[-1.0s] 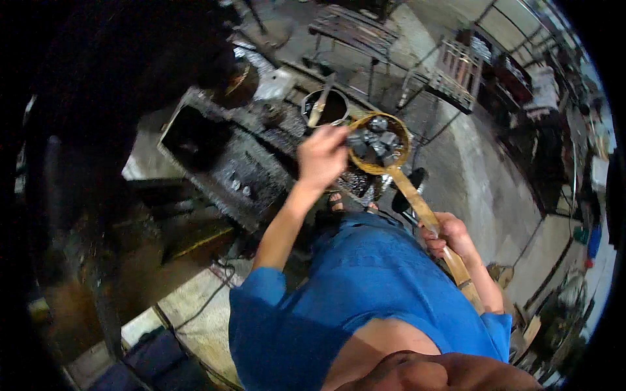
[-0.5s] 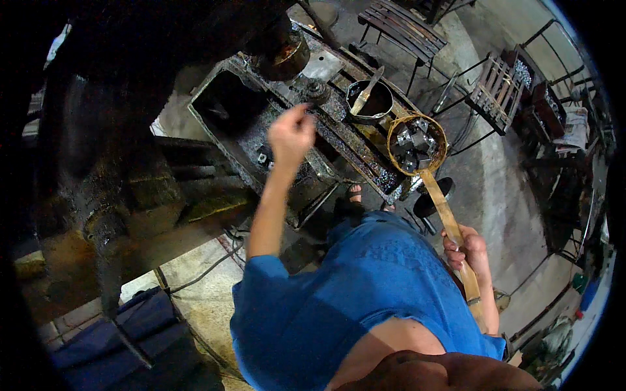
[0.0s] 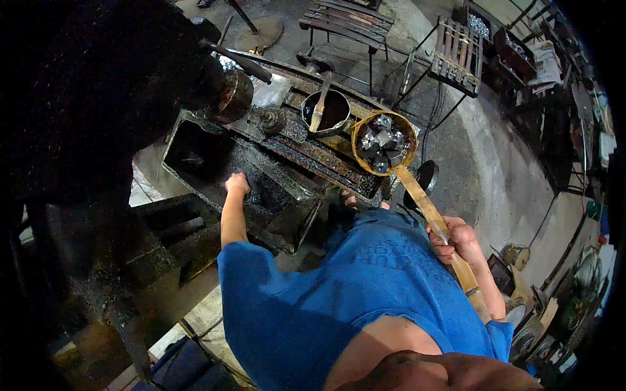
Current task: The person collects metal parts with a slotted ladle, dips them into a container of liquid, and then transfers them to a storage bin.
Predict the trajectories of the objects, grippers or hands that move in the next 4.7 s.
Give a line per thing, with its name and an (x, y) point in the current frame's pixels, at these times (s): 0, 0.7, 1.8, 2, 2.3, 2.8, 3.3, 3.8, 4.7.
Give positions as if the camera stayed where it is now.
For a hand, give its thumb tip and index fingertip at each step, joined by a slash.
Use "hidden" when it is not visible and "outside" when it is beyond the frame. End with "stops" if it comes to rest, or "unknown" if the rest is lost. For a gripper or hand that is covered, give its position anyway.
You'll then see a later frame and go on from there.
pile of metal nuts: (382, 143) (382, 143) (399, 144) (393, 162) (410, 144) (389, 147) (384, 147) stops
handful of metal nuts: (241, 186) (239, 188) (396, 145) (407, 140) (407, 134) hidden hidden hidden hidden
handful of metal nuts: hidden hidden hidden hidden hidden hidden hidden (261, 193) (290, 195)
left hand: (245, 187)/(241, 179) (248, 202)/(244, 188) (386, 160)/(389, 134) (397, 150)/(407, 129) (392, 156)/(410, 137) (278, 126)/(273, 138) (262, 194)/(258, 186) (266, 202)/(266, 191) (288, 204)/(289, 198)

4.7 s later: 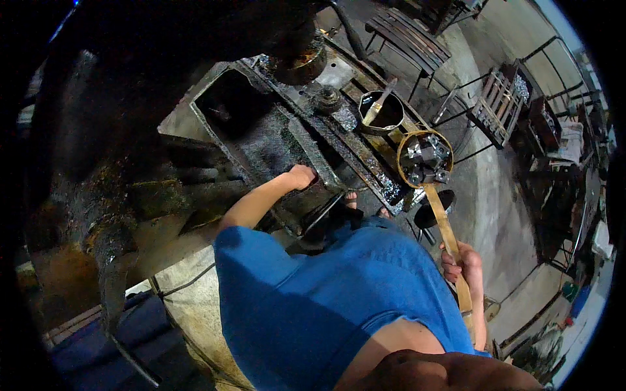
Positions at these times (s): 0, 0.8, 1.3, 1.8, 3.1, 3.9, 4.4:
yellow slotted ladle with wooden handle: (434, 199) (448, 221) (451, 223) (451, 230) (466, 347) (460, 338) (454, 337)
pile of metal nuts: (425, 159) (449, 168) (453, 173) (456, 185) (480, 343) (475, 334) (469, 335)
handful of metal nuts: (308, 178) (422, 161) (424, 167) hidden hidden hidden hidden
round metal bucket: (486, 360) (486, 360) (486, 360) (486, 360) (476, 342) (473, 342) (471, 346)
left hand: (303, 186)/(305, 180) (425, 176)/(430, 162) (428, 180)/(421, 164) (455, 226)/(460, 229) (492, 329)/(493, 328) (485, 334)/(486, 332) (482, 339)/(483, 338)
right hand: (462, 255)/(444, 245) (460, 247)/(443, 240) (460, 265)/(445, 251) (455, 294)/(451, 279) (456, 351)/(460, 345) (445, 356)/(450, 345) (445, 340)/(447, 337)

